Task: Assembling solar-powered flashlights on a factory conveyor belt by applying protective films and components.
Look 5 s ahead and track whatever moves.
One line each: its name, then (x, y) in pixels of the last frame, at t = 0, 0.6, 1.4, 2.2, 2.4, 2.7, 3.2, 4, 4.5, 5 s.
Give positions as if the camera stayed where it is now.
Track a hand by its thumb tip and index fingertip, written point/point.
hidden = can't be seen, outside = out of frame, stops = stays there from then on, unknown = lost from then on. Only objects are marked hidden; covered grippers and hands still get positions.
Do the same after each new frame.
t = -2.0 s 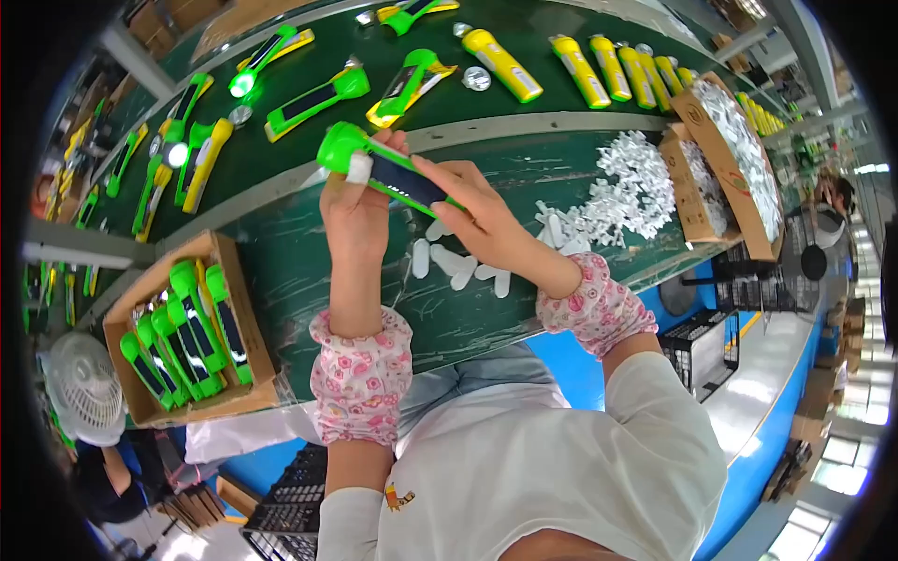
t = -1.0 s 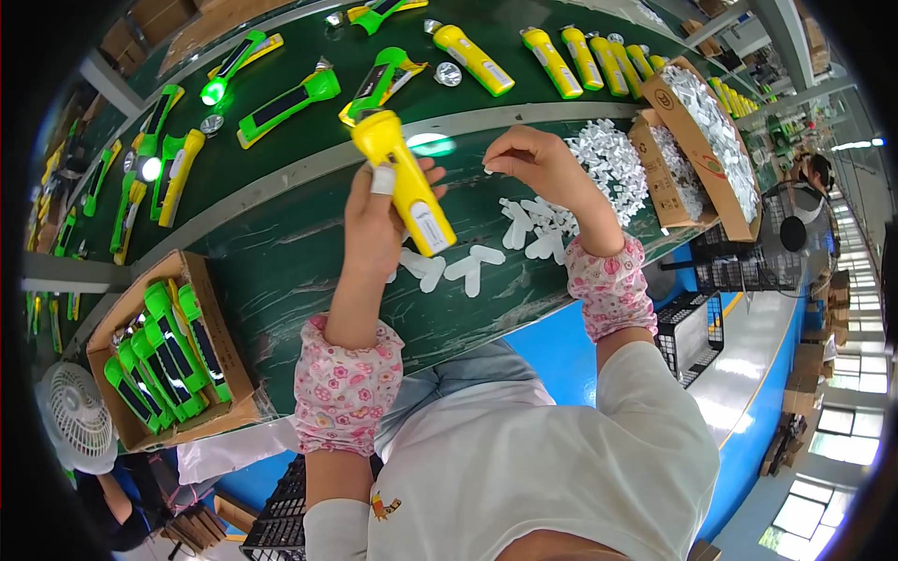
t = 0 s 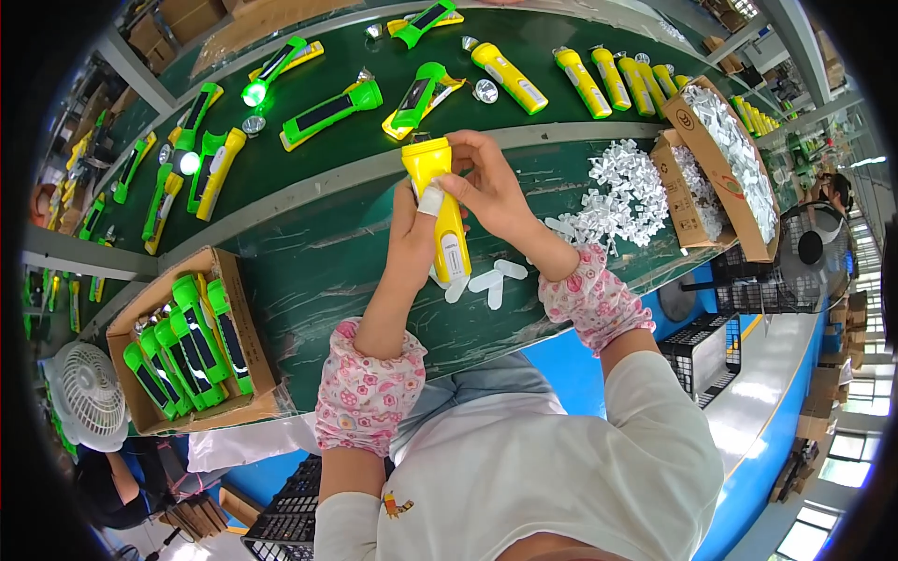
yellow and green solar flashlight: (438, 208) (556, 71) (579, 80) stops
yellow and green solar flashlight: (420, 98) (438, 83) (413, 179) (397, 179) (403, 178) (406, 187) (440, 199) (393, 186) (385, 192) (377, 195)
white oval plastic cover: hidden hidden hidden (461, 237) (470, 235) (423, 216) (421, 182) (375, 194) hidden hidden
left hand: (436, 190)/(437, 176) (442, 98)/(426, 83) (398, 187)/(381, 175) (361, 164)/(404, 157) (363, 164)/(410, 158) (372, 171)/(412, 156) (393, 175)/(427, 150) (368, 182)/(371, 164) (369, 185)/(373, 166) (344, 172)/(354, 154)
right hand: (442, 186)/(450, 143) (557, 92)/(570, 78) (467, 117)/(448, 108) (474, 240)/(471, 236) (481, 240)/(469, 228) (443, 211)/(436, 207) (424, 186)/(405, 154) (429, 211)/(418, 166) (424, 211)/(413, 175) (427, 234)/(400, 195)

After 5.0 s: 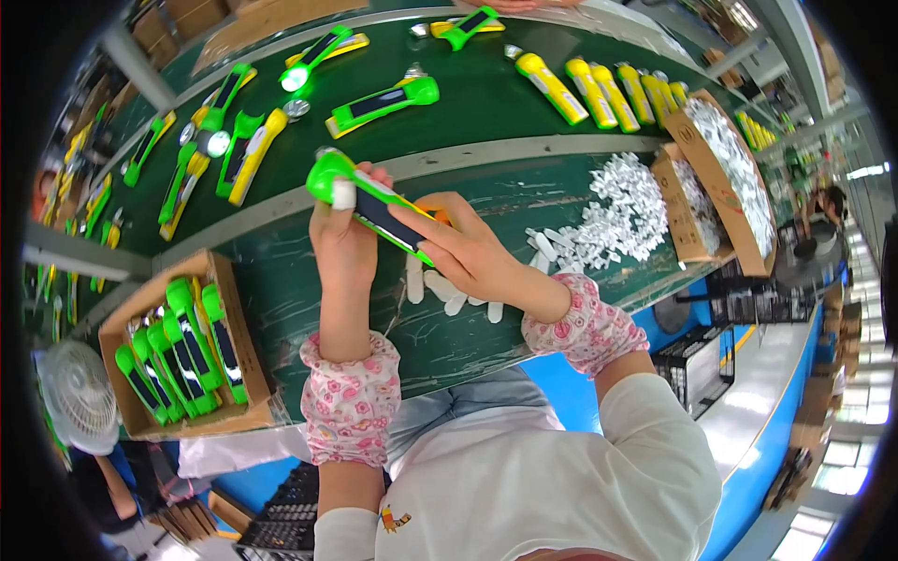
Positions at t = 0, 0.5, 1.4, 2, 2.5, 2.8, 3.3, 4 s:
yellow and green solar flashlight: (376, 206) (330, 211) (410, 214) (409, 225) (424, 230) (476, 151) (516, 86) (540, 94)
yellow and green solar flashlight: (382, 105) (382, 105) (382, 105) (382, 105) (382, 105) (382, 105) (414, 104) (366, 132)
small white switch button: hidden hidden (508, 206) (437, 199) hidden hidden hidden hidden
white oval plastic cover: hidden hidden hidden hidden hidden hidden (401, 268) (405, 249)
left hand: (343, 183)/(352, 164) (267, 204)/(304, 188) (387, 193)/(403, 176) (436, 213)/(426, 187) (423, 196)/(423, 180) (444, 125)/(458, 128) (399, 126)/(388, 102) (355, 124)/(379, 129)
right hand: (426, 247)/(401, 207) (563, 227)/(559, 217) (508, 209)/(509, 197) (450, 201)/(445, 192) (435, 194)/(445, 140) (452, 207)/(461, 143) (499, 114)/(517, 95) (426, 257)/(415, 251)

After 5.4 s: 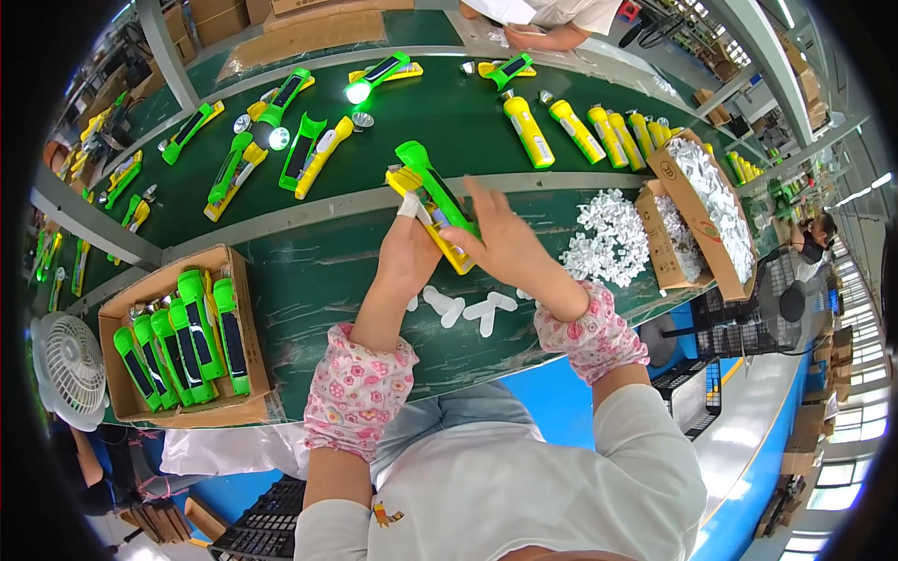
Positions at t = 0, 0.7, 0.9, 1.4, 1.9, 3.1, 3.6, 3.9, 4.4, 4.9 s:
yellow and green solar flashlight: (434, 205) (420, 209) (419, 213) (408, 214) (375, 215) (446, 229) (446, 152) (453, 137) (464, 123) (464, 123)
yellow and green solar flashlight: (508, 70) (508, 70) (508, 70) (508, 70) (508, 70) (508, 70) (508, 70) (522, 71) (499, 67) (447, 189)
left hand: (412, 192)/(431, 179) (415, 212)/(415, 191) (425, 226)/(422, 196) (385, 193)/(395, 185) (360, 187)/(384, 196) (451, 227)/(443, 203) (454, 137)/(452, 132) (468, 132)/(435, 118) (475, 119)/(469, 112) (417, 176)/(438, 167)
right hand: (446, 229)/(466, 180) (456, 230)/(447, 204) (451, 243)/(445, 205) (434, 266)/(422, 225) (497, 239)/(500, 218) (460, 214)/(461, 203) (522, 100)/(526, 93) (548, 68)/(539, 52) (528, 101)/(521, 77) (482, 236)/(493, 193)

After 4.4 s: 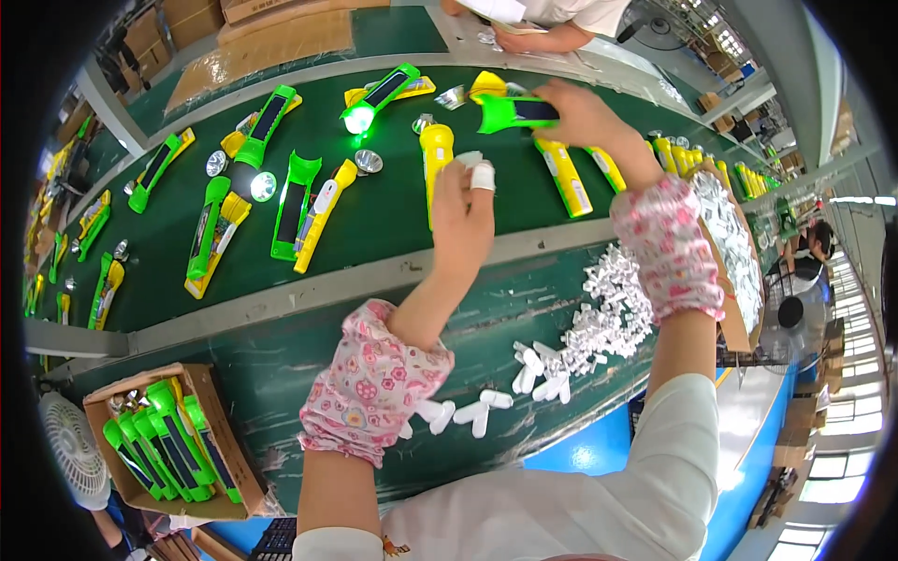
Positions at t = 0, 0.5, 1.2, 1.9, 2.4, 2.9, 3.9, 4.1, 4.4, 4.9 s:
yellow and green solar flashlight: (516, 109) (438, 319) (438, 352) (442, 365) (388, 336) (375, 346) (326, 327) (412, 330) (437, 339) (453, 359)
white oval plastic cover: hidden hidden (528, 341) (444, 355) (361, 311) hidden hidden hidden hidden hidden
left hand: (479, 173)/(471, 159) (406, 272)/(432, 251) (388, 321)/(433, 288) (440, 352)/(427, 298) (367, 306)/(374, 279) (360, 312)/(367, 289) (281, 304)/(313, 277) (372, 304)/(401, 285) (408, 315)/(424, 294) (445, 341)/(453, 305)
right hand: (542, 134)/(534, 103) (488, 349)/(504, 300) (541, 348)/(541, 334) (455, 365)/(447, 340) (440, 347)/(431, 301) (425, 361)/(411, 318) (577, 333)/(572, 322) (569, 332)/(569, 321) (567, 329)/(568, 319) (478, 334)/(482, 326)

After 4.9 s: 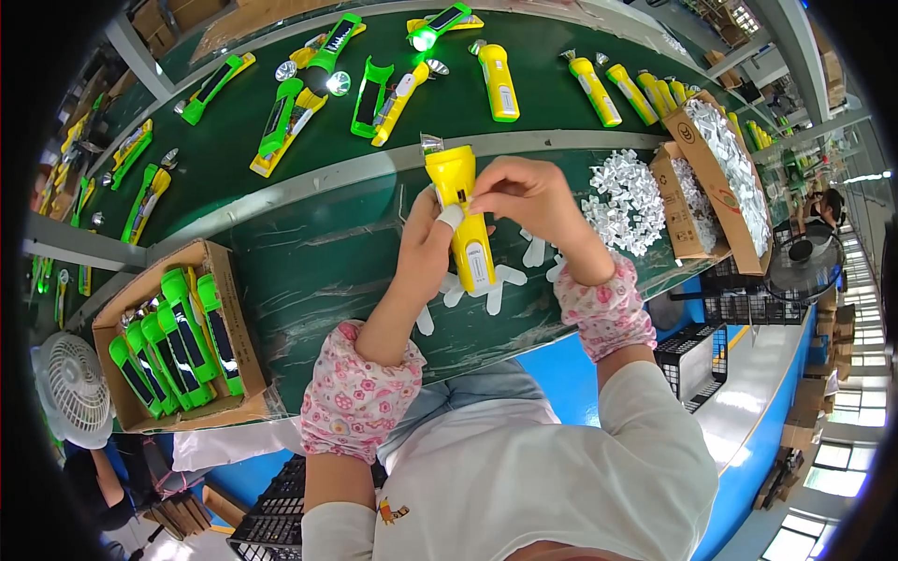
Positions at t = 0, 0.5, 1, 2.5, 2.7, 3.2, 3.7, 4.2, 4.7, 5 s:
yellow and green solar flashlight: (460, 219) (448, 218) (445, 188) (526, 86) stops
yellow and green solar flashlight: (386, 101) (386, 101) (386, 101) (422, 162) (407, 165) (403, 170) (434, 192) (441, 185) (419, 177) (401, 180)
white oval plastic cover: hidden hidden hidden (510, 275) (510, 275) (496, 205) (436, 191) (433, 186) (404, 180) (373, 183)
left hand: (453, 206)/(459, 181) (449, 206)/(449, 184) (438, 161)/(446, 154) (413, 137)/(444, 143) (372, 151)/(413, 141) (370, 162)/(413, 156) (404, 173)/(440, 149) (426, 189)/(428, 156) (396, 174)/(410, 149) (381, 173)/(389, 151)
right hand: (484, 203)/(487, 195) (459, 192)/(466, 153) (458, 239)/(463, 169) (449, 152)/(447, 157) (511, 253)/(505, 240) (506, 218)/(502, 203) (449, 174)/(438, 158) (439, 177)/(438, 160) (443, 202)/(460, 139) (448, 194)/(441, 160)

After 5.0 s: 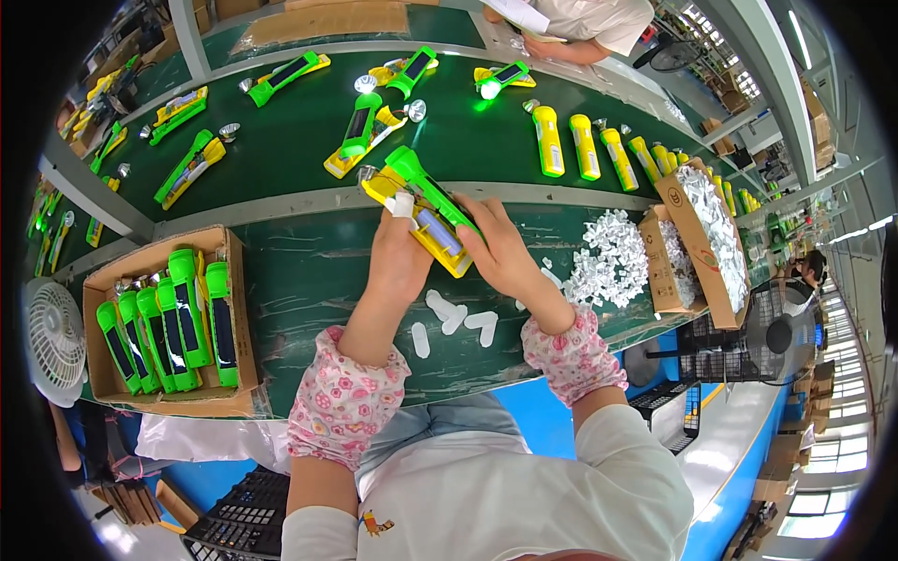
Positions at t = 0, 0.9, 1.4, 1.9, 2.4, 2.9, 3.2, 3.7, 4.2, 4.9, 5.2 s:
yellow and green solar flashlight: (424, 210) (412, 211) (410, 212) (413, 214) (361, 216) (438, 219) (461, 228) (447, 231) (321, 132) (345, 133) (345, 133)
yellow and green solar flashlight: (504, 77) (504, 77) (504, 77) (504, 77) (504, 77) (504, 77) (504, 77) (504, 77) (527, 88) (486, 155) (470, 208)
small white switch button: hidden hidden hidden hidden hidden (528, 228) (468, 217) hidden hidden hidden hidden
left hand: (405, 202)/(414, 183) (402, 196)/(409, 187) (401, 204)/(406, 190) (382, 194)/(395, 180) (340, 189)/(368, 186) (426, 207)/(439, 199) (457, 231)/(449, 201) (443, 219)/(441, 202) (319, 115)/(322, 119) (443, 163)/(479, 169) (438, 194)/(459, 186)
right hand: (463, 230)/(460, 199) (466, 225)/(446, 206) (450, 241)/(446, 208) (431, 267)/(421, 226) (533, 262)/(544, 251) (533, 237)/(535, 231) (477, 222)/(479, 214) (449, 211)/(468, 183) (545, 87)/(540, 70) (493, 189)/(503, 155) (523, 268)/(545, 247)

